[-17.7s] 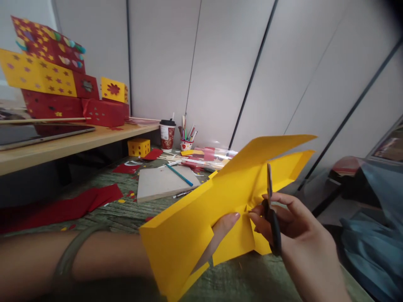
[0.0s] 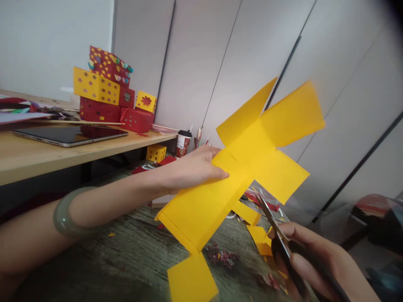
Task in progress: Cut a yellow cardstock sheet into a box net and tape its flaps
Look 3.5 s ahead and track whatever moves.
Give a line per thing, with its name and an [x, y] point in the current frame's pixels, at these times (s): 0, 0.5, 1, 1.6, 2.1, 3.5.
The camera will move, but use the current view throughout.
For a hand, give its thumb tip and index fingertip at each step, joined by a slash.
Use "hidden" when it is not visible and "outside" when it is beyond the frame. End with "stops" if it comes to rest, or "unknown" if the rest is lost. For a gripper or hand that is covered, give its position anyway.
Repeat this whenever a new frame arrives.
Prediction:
yellow cross-shaped cardstock box net: [238, 168] [247, 178] [247, 179] [247, 177] [245, 192] [231, 176]
black-handled scissors: hidden [282, 236] [282, 236] [283, 237] [285, 232] [261, 241]
left hand: [226, 181]/[240, 176] [239, 194]/[249, 191] [238, 196]/[250, 193] [237, 193]/[249, 187] [243, 191]/[249, 192] [228, 169]/[234, 178]

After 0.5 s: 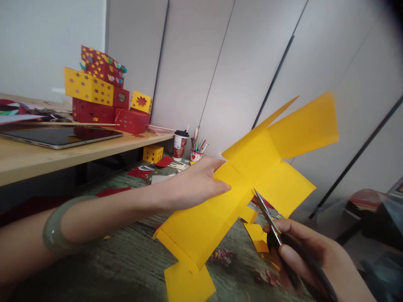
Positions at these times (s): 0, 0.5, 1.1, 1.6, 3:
yellow cross-shaped cardstock box net: [241, 176] [241, 176] [241, 175] [240, 190] [227, 174]
black-handled scissors: [276, 232] [277, 232] [277, 233] [279, 228] [257, 238]
left hand: [233, 192]/[243, 188] [232, 194]/[244, 190] [231, 190]/[243, 185] [238, 189]/[244, 189] [223, 168]/[229, 176]
right hand: [269, 245]/[265, 236] [268, 246]/[263, 232] [265, 246]/[262, 232] [268, 220]/[267, 216] [245, 245]/[247, 246]

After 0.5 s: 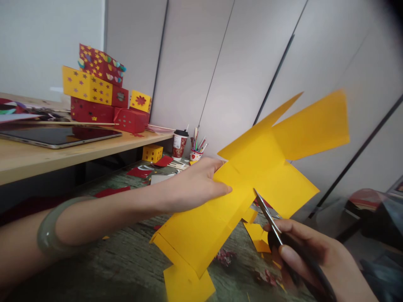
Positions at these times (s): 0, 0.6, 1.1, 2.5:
yellow cross-shaped cardstock box net: [241, 176] [241, 175] [240, 190] [227, 174]
black-handled scissors: [277, 232] [278, 233] [280, 228] [257, 238]
left hand: [233, 194]/[244, 190] [231, 190]/[243, 185] [238, 188]/[244, 189] [223, 167]/[229, 176]
right hand: [269, 246]/[264, 232] [266, 246]/[263, 232] [268, 220]/[268, 216] [246, 245]/[247, 246]

